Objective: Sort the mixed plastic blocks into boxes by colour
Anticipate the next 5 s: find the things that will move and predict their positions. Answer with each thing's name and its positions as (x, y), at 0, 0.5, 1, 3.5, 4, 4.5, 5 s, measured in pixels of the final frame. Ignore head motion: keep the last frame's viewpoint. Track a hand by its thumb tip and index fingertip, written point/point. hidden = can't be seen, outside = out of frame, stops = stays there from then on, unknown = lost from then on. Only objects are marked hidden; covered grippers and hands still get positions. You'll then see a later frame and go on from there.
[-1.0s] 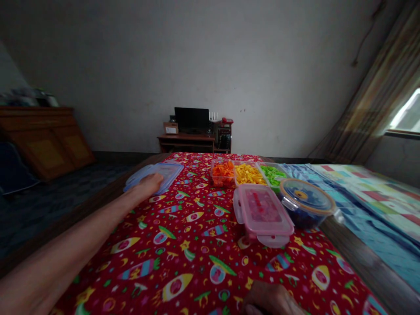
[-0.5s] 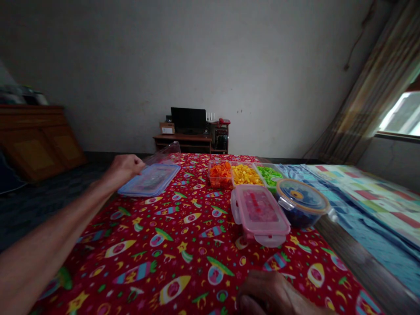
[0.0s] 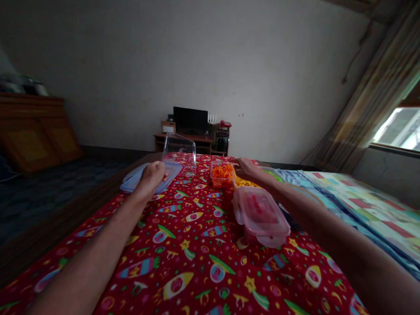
clear plastic lid: (179, 155) (176, 150) (181, 152) (227, 161) (232, 157) (228, 158) (222, 169)
left hand: (164, 166)/(166, 171) (161, 164)/(161, 168) (165, 165)/(165, 171) (211, 173)/(215, 174) (214, 176)/(221, 176) (215, 183)/(224, 176) (205, 173)/(209, 173)
right hand: (237, 169)/(234, 171) (232, 164)/(231, 163) (230, 165)/(230, 163) (240, 165)/(239, 166) (242, 165)/(241, 169) (239, 167)/(238, 170) (236, 170)/(234, 171)

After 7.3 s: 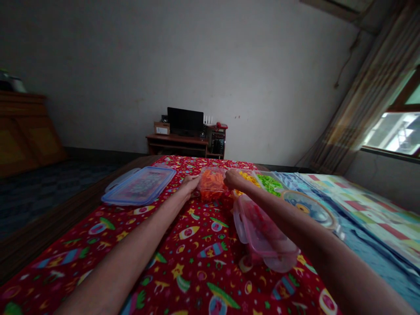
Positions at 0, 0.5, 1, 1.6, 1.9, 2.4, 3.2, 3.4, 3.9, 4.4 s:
blue-rimmed clip lid: (141, 185) (141, 185) (140, 183) (139, 182) (131, 161) (239, 135) (254, 171) (251, 174) (251, 175) (253, 178)

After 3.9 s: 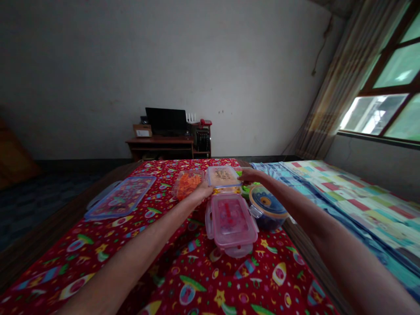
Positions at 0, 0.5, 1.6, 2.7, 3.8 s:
pink lidded box: (232, 223) (232, 223) (233, 230) (234, 234) (234, 234)
left hand: (215, 189)/(216, 193) (213, 194)/(209, 198) (219, 205)/(219, 207) (219, 194)/(219, 198) unknown
right hand: (239, 181)/(242, 185) (241, 181)/(239, 182) (253, 249)/(253, 222) (236, 197)/(228, 188) (235, 193)/(226, 189)

